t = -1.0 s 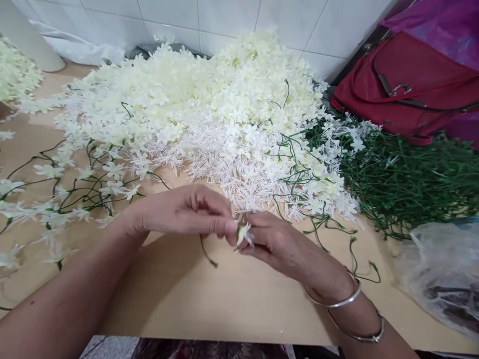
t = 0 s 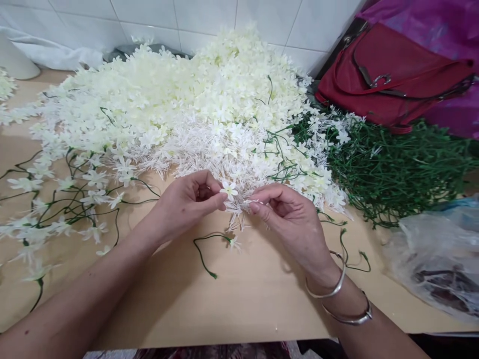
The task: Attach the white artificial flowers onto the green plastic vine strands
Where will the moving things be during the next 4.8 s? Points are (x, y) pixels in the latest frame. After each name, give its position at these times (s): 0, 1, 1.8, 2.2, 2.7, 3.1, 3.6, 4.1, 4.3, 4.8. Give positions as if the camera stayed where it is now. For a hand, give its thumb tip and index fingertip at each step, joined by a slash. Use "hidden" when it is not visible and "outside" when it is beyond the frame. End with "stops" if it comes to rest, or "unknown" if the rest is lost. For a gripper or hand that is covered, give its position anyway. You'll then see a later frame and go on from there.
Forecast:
white artificial flower: (229, 189) (244, 195) (246, 194) (236, 190) (233, 189) (225, 182) (230, 190) (243, 194) (245, 196) (253, 196)
left hand: (230, 195)/(219, 201) (241, 206)/(236, 211) (246, 200)/(240, 197) (241, 189)/(228, 195) (239, 187)/(228, 190) (234, 181)/(225, 182) (234, 185)/(226, 193) (243, 194)/(239, 200) (245, 191)/(243, 200) (246, 203)/(251, 201)
right hand: (250, 205)/(253, 203) (252, 200)/(247, 204) (250, 198)/(250, 195) (256, 197)/(256, 197) (255, 201)/(260, 202) (257, 197)/(258, 195) (256, 197)/(254, 194) (250, 200)/(257, 208) (249, 199)/(256, 207) (253, 201)/(259, 197)

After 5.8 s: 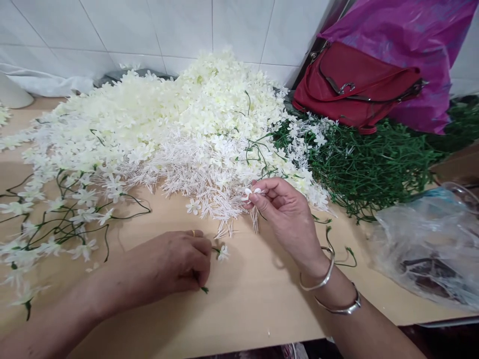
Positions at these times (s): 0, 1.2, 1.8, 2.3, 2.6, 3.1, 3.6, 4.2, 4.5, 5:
green plastic vine strand: (201, 283) (206, 248) (206, 249) (206, 251) (209, 250) (209, 245) (211, 246) (173, 239) hidden hidden
white artificial flower: (223, 253) (234, 251) (236, 248) (236, 253) (237, 253) (234, 248) (236, 250) (168, 282) hidden hidden
white artificial flower: (251, 192) (226, 219) (223, 223) (221, 225) (223, 223) (226, 221) (225, 224) (149, 207) hidden hidden
left hand: (201, 276)/(201, 292) (219, 223)/(219, 225) (219, 224)/(217, 229) (220, 228)/(219, 231) (222, 227)/(220, 231) (221, 224)/(221, 225) (220, 226)/(220, 230) (169, 199)/(179, 213) (153, 174)/(172, 182) (196, 205)/(194, 206)
right hand: (249, 193)/(253, 193) (227, 217)/(230, 214) (219, 223)/(226, 220) (215, 225)/(224, 225) (219, 222)/(224, 220) (224, 221)/(229, 220) (223, 222)/(227, 224) (239, 203)/(233, 199) (226, 212)/(227, 211) (229, 214)/(229, 217)

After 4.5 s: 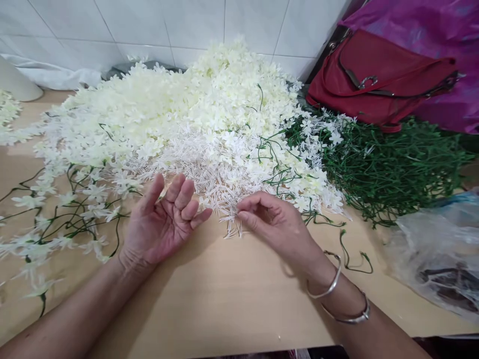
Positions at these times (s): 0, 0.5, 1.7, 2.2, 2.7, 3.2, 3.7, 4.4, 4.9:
white artificial flower: hidden hidden (220, 210) (222, 209) (223, 201) (227, 203) (226, 203) (233, 209) (240, 209)
curved green plastic vine strand: hidden (305, 218) (286, 190) (272, 205) (292, 219) (313, 234) stops
left hand: (163, 171)/(182, 180) (205, 204)/(203, 204) (223, 210)/(225, 205) (225, 207)/(223, 208) (223, 200)/(223, 201) (226, 201)/(225, 202) (225, 201)/(225, 201) (229, 216)/(236, 208) (229, 226)/(237, 222)
right hand: (238, 212)/(238, 211) (239, 213)/(239, 217) (298, 178)/(294, 179) (266, 194)/(255, 194) (261, 195)/(253, 198) (242, 208)/(240, 209) (241, 211)/(243, 213) (238, 210)/(239, 210) (247, 208)/(245, 214)

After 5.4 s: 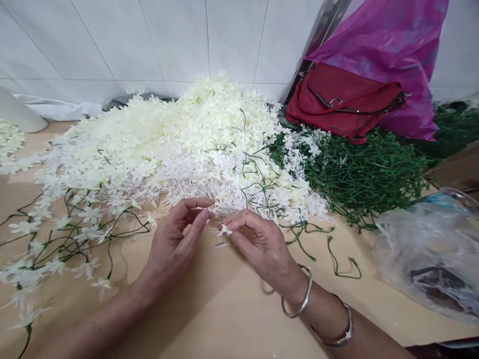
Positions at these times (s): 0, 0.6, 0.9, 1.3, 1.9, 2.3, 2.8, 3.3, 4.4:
white artificial flower: (225, 230) (232, 220) (234, 220) (235, 218) (239, 211) (238, 212) (235, 219) (230, 223) (221, 225)
green plastic vine strand: (252, 164) (254, 155) (245, 166) (192, 189) (179, 222) (183, 255) (197, 254) (201, 260) (203, 274)
thin green plastic vine strand: hidden hidden hidden (201, 195) (189, 235) (182, 260) (194, 263) (198, 267) (198, 280)
left hand: (207, 212)/(211, 206) (244, 164)/(247, 164) (232, 178)/(236, 179) (184, 163)/(196, 162) (189, 199)/(198, 194) (196, 212)/(202, 211) (210, 219)/(211, 225) (217, 227)/(220, 228) (219, 229)/(216, 234)
right hand: (229, 229)/(227, 235) (241, 218)/(235, 227) (244, 217)/(238, 227) (243, 216)/(238, 222) (247, 210)/(242, 215) (245, 213)/(242, 213) (234, 220)/(236, 218) (229, 224)/(232, 222) (222, 227)/(224, 227)

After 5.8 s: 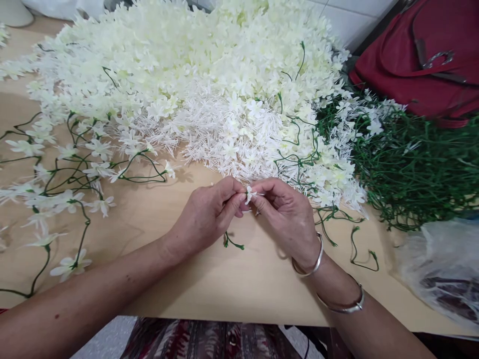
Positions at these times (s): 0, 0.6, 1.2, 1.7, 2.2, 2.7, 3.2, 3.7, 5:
white artificial flower: (249, 193) (209, 143) (191, 139) (221, 156) (258, 253) stops
green plastic vine strand: (229, 239) (201, 197) (190, 192) (203, 209) (209, 239) stops
thin green plastic vine strand: (225, 240) (224, 188) (255, 172) hidden hidden hidden hidden hidden hidden
white artificial flower: hidden hidden hidden hidden (266, 179) (251, 197) (232, 180) (238, 179) (252, 187)
left hand: (244, 197)/(244, 200) (219, 149)/(227, 156) (203, 146)/(203, 150) (238, 169)/(217, 179) (247, 222)/(244, 212) (250, 193)/(251, 191) (240, 176)/(230, 172) (244, 173)/(230, 180) (254, 190)/(249, 193)
right hand: (249, 194)/(250, 196) (235, 206)/(240, 178) (271, 183)/(272, 182) (251, 191)/(250, 184) (267, 183)/(266, 181) (253, 194)/(256, 195) (254, 192)/(250, 200) (265, 187)/(266, 186) (257, 190)/(256, 194)

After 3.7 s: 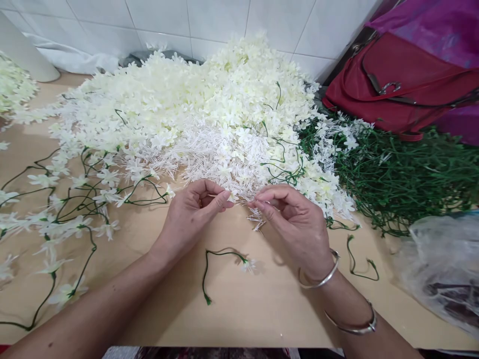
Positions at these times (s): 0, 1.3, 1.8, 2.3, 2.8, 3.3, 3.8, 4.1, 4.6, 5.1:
white artificial flower: (249, 264) (249, 264) (249, 264) (249, 264) (255, 270) (248, 270) (239, 289) (240, 294) (233, 280) (234, 281)
green plastic vine strand: (207, 252) (207, 252) (207, 252) (232, 252) (223, 254) (222, 258) (217, 269) (219, 273) stops
white artificial flower: (232, 196) (245, 203) (264, 197) (278, 191) (253, 211) (246, 225) (242, 227) (242, 225) (245, 227) (239, 230)
left hand: (237, 191)/(225, 198) (246, 205)/(243, 209) (244, 229)/(245, 228) (230, 297)/(226, 313) (234, 220)/(232, 224) (237, 225)/(233, 229) (236, 227)/(234, 234) (237, 228)/(235, 231) (236, 230)/(237, 233) (234, 233)/(235, 240)
right hand: (256, 203)/(257, 201) (250, 205)/(249, 209) (260, 199)/(266, 201) (273, 192)/(281, 194) (253, 212)/(258, 212) (244, 224)/(253, 225) (241, 227)/(250, 230) (239, 224)/(250, 228) (240, 228)/(252, 227) (236, 230)/(249, 232)

